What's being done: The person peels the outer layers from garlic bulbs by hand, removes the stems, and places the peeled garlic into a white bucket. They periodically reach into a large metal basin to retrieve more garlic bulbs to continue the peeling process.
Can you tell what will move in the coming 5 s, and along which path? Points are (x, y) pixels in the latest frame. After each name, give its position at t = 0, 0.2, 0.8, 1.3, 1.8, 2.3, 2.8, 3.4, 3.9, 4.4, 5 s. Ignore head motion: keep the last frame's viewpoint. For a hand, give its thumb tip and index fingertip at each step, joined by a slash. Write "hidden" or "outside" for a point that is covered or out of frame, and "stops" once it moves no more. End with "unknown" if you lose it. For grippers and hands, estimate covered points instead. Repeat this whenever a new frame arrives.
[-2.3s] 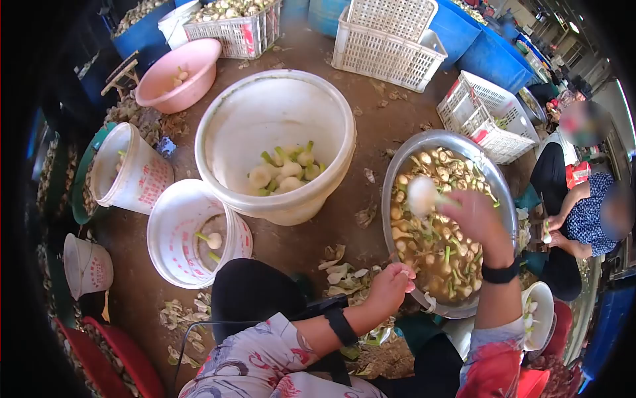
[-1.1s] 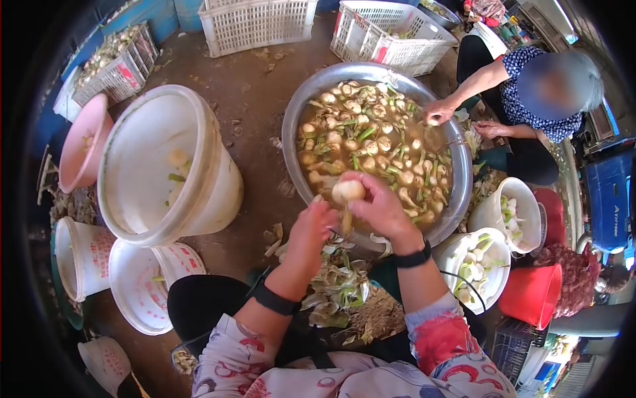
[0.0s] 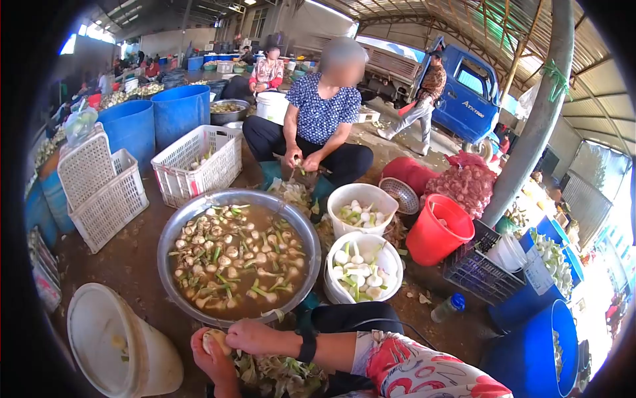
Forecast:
garlic bulb with stem: (215, 342) (189, 339) (217, 339) (225, 342) (240, 347) (215, 336) (218, 334) (211, 333) hidden hidden hidden
garlic bulb with stem: hidden hidden hidden hidden hidden hidden hidden hidden hidden (227, 322) (244, 324)
left hand: (207, 338)/(206, 331) (181, 337)/(188, 328) (229, 341)/(215, 326) (240, 348)/(224, 331) (250, 348)/(247, 341) (220, 339)/(218, 324) (201, 338)/(207, 322) (204, 331)/(198, 325) (208, 322)/(212, 321) (191, 321)/(198, 317) (187, 328)/(208, 323)
right hand: (230, 340)/(239, 346) (252, 347)/(258, 345) (239, 345)/(245, 342) (240, 340)/(253, 347) (250, 347)/(262, 347) (248, 307)/(254, 316) (242, 320)/(253, 333) (224, 335)/(231, 337) (249, 299)/(252, 298) (211, 328)/(210, 319) (221, 330)/(216, 319)

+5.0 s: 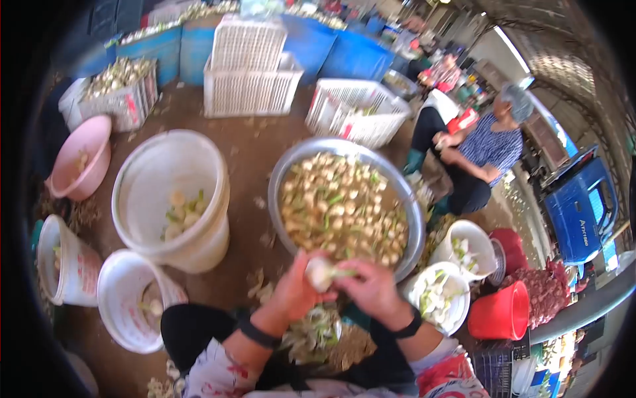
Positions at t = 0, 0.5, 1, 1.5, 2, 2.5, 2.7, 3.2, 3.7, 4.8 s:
garlic bulb with stem: (320, 273) (348, 250) (244, 195) (164, 301) stops
garlic bulb with stem: hidden hidden hidden hidden hidden (324, 242) (319, 244) (318, 253) (317, 263) (332, 279)
left hand: (300, 251)/(324, 260) (315, 271)/(323, 268) (309, 264)/(315, 266) (313, 266)/(321, 273) (329, 269)/(334, 273) (325, 255)/(326, 255) (319, 255)/(305, 233) (328, 277)/(329, 278) (306, 249)/(314, 253) (334, 285)/(333, 271)
right hand: (341, 277)/(343, 265) (348, 239)/(339, 242) (214, 180)/(203, 188) (213, 227)/(211, 225) (340, 269)/(343, 269) (321, 230)/(316, 237) (322, 223)/(309, 231) (340, 289)/(341, 299) (341, 295)/(339, 296) (343, 279)/(337, 286)

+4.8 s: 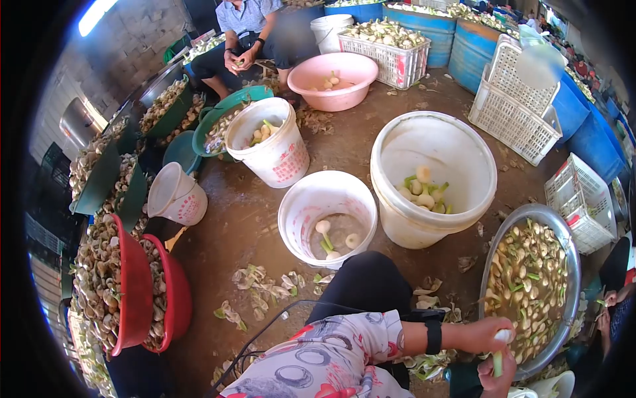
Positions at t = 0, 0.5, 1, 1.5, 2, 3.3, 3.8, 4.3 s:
garlic bulb with stem: (503, 338) (505, 342) (501, 323) (491, 326) (485, 330) (488, 331) (488, 340) (481, 336)
garlic bulb with stem: hidden hidden hidden hidden (499, 346) (504, 334) (507, 335) (501, 325)
small paring knife: hidden hidden hidden hidden (482, 347) hidden (509, 343) hidden
left hand: (504, 345)/(511, 334) (511, 333)/(513, 336) (499, 305)/(506, 319) (497, 327)/(496, 320) (497, 324)/(497, 321) (495, 342)/(504, 324) (502, 340)/(515, 326) (499, 339)/(502, 322)
right hand: (505, 345)/(497, 346) (531, 343)/(531, 337) (499, 343)/(511, 328) (507, 321)/(503, 322) (508, 337)/(507, 342) (513, 344)/(512, 346) (520, 342)/(517, 348) (505, 344)/(508, 339)

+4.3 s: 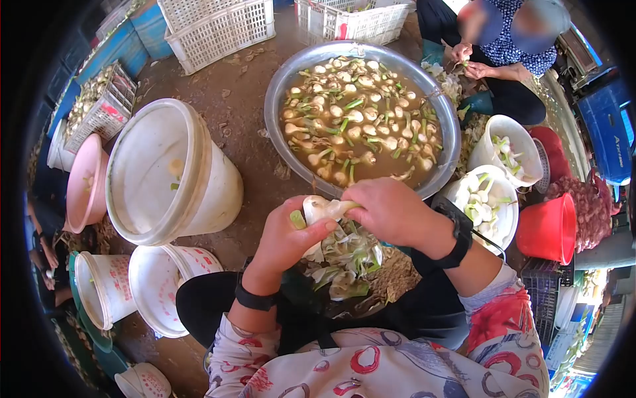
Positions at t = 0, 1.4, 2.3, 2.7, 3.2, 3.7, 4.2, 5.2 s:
garlic bulb with stem: (320, 210) (304, 195) hidden hidden hidden hidden hidden hidden
garlic bulb with stem: hidden hidden hidden hidden (371, 166) (341, 180) (331, 210) (331, 211)
small paring knife: hidden (341, 218) (377, 207) (387, 204) (380, 202) (369, 200) (350, 197) hidden
left hand: (331, 226)/(321, 203) (278, 192)/(314, 183) (102, 293)/(99, 286) (363, 237)/(364, 235) (350, 189)/(351, 187) (335, 166)/(336, 158) (333, 197)/(328, 190) (344, 223)/(337, 193)
right hand: (352, 215)/(352, 205) (355, 192)/(369, 194) (360, 187)/(360, 192) (382, 165)/(384, 169) (369, 154)/(373, 160) (363, 171)/(364, 196) (350, 214)/(361, 232) (352, 208)/(357, 210)

